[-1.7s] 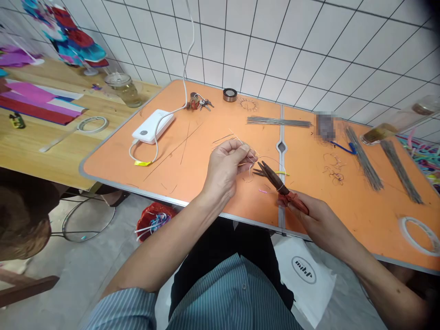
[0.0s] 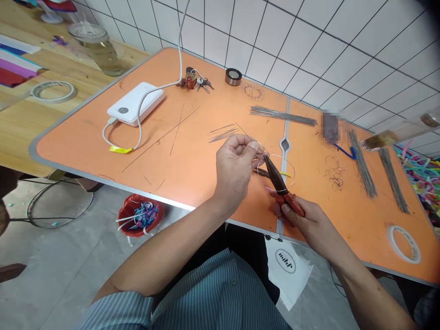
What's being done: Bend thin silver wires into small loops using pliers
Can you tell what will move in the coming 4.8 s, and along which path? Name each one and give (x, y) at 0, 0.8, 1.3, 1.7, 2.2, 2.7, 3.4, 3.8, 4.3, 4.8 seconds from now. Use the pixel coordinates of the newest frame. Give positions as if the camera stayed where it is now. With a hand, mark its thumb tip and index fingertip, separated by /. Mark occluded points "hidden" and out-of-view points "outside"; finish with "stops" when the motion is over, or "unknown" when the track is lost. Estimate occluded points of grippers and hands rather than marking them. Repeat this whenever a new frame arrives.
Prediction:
right hand: (280, 200)/(277, 210) (279, 201)/(274, 208) (278, 200)/(274, 209) (278, 201)/(274, 209) (279, 201)/(276, 212) (278, 203)/(278, 215) (277, 203)/(274, 211) (277, 202)/(274, 213) (276, 202)/(273, 212) (273, 201)/(265, 203)

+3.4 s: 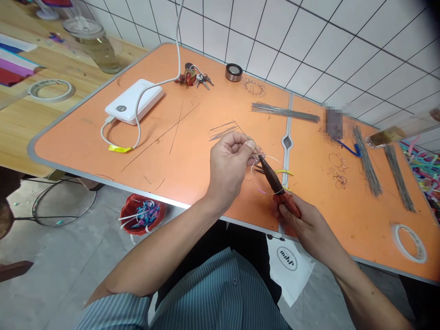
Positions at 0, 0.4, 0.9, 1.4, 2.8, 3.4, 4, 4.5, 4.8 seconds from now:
red-handled long-nose pliers: (279, 191) (280, 190) (280, 189) (280, 190) (279, 197) (319, 191) (374, 184) stops
thin looped silver wire: (258, 157) (258, 156) (259, 155) (259, 156) (259, 152) (276, 142) (299, 167) (290, 162) (287, 159)
left hand: (259, 139)/(253, 147) (258, 136)/(252, 144) (257, 137)/(253, 143) (259, 138)/(253, 145) (258, 131)/(249, 142) (285, 117)/(263, 122) (318, 161)/(303, 162) (308, 155)/(290, 150) (307, 152)/(286, 146)
right hand: (279, 202)/(276, 211) (279, 202)/(276, 212) (278, 201)/(275, 212) (275, 200)/(267, 202) (278, 207)/(274, 213) unknown

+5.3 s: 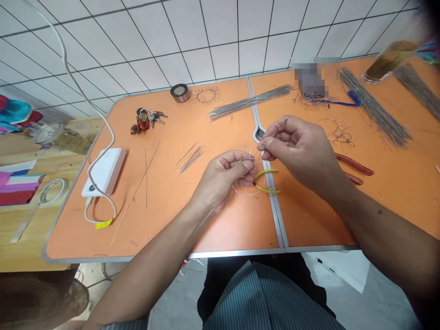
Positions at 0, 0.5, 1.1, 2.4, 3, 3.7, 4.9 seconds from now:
thin looped silver wire: (253, 163) (252, 151) (247, 151) (254, 158) (256, 162) (255, 162) (251, 173)
left hand: (259, 160)/(253, 162) (249, 155)/(249, 156) (242, 157)/(245, 158) (253, 160)/(249, 173) (253, 160)/(254, 163) (259, 159)/(254, 168) (259, 164)/(252, 168)
right hand: (259, 142)/(267, 142) (265, 142)/(264, 144) (264, 142)/(264, 146) (261, 139)/(266, 140) (259, 137)/(262, 141) (250, 148)/(259, 149) (246, 158)/(249, 158)

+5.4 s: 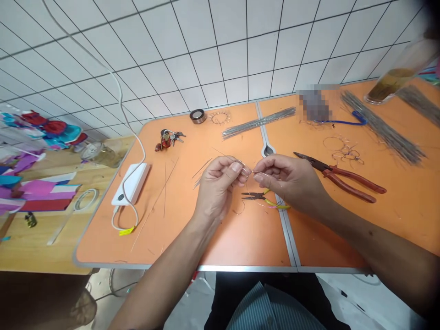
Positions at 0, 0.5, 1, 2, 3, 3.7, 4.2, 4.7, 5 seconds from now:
red-handled long-nose pliers: (335, 174) (335, 174) (335, 174) (335, 174) (335, 174) (332, 174) (345, 178) (290, 208) (287, 208)
thin looped silver wire: (247, 173) (250, 172) (252, 176) (248, 173) (249, 174) (239, 172) (228, 174) (242, 183) (243, 182)
left hand: (246, 162)/(239, 167) (249, 163)/(239, 168) (248, 163)/(243, 168) (240, 163)/(240, 169) (245, 164)/(247, 173) (229, 159)/(229, 164) (215, 161)/(216, 170) (227, 167)/(228, 178) (228, 169)/(230, 180)
right hand: (253, 177)/(255, 177) (254, 177)/(255, 180) (256, 176)/(258, 181) (259, 175)/(262, 179) (256, 179)/(259, 182) (333, 182)/(339, 167) (333, 189)/(333, 189) (303, 215)/(292, 202) (300, 215)/(289, 199)

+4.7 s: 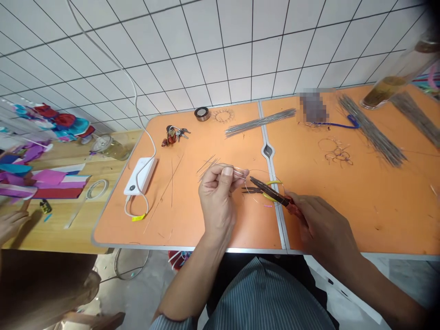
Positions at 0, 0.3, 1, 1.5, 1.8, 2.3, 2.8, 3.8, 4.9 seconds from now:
right hand: (294, 207)/(286, 196) (292, 207)/(283, 194) (288, 209)/(278, 195) (286, 208)/(274, 197) (285, 209)/(275, 198) (284, 208)/(275, 205) (281, 208)/(279, 212) (282, 206)/(280, 210) (295, 208)/(290, 190)

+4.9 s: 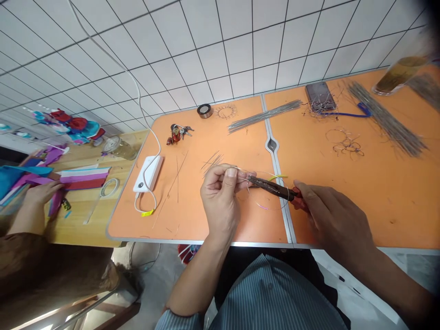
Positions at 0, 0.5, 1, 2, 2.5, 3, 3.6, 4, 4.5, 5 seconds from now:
red-handled long-nose pliers: (289, 194) (290, 191) (290, 190) (290, 192) (290, 188) (304, 176) (298, 175) (324, 165) (334, 151) (282, 141)
thin looped silver wire: (245, 178) (246, 177) (246, 178) (247, 179) (246, 178) (253, 181) (251, 182) (239, 175) (259, 171) (258, 168)
left hand: (235, 165)/(236, 173) (237, 165)/(237, 173) (238, 166)/(239, 173) (242, 166)/(242, 174) (239, 164)/(238, 173) (243, 165)/(243, 173) (239, 169)/(236, 175) (239, 165)/(232, 170) (256, 166)/(248, 170) (245, 172)/(237, 157)
right hand: (301, 201)/(295, 183) (303, 196)/(293, 178) (307, 191)/(296, 175) (302, 191)/(298, 191) (304, 187)/(296, 175) (285, 191)/(287, 191) (281, 190)/(284, 191) (315, 176)/(318, 180) (309, 169)/(317, 168) (278, 161)/(280, 156)

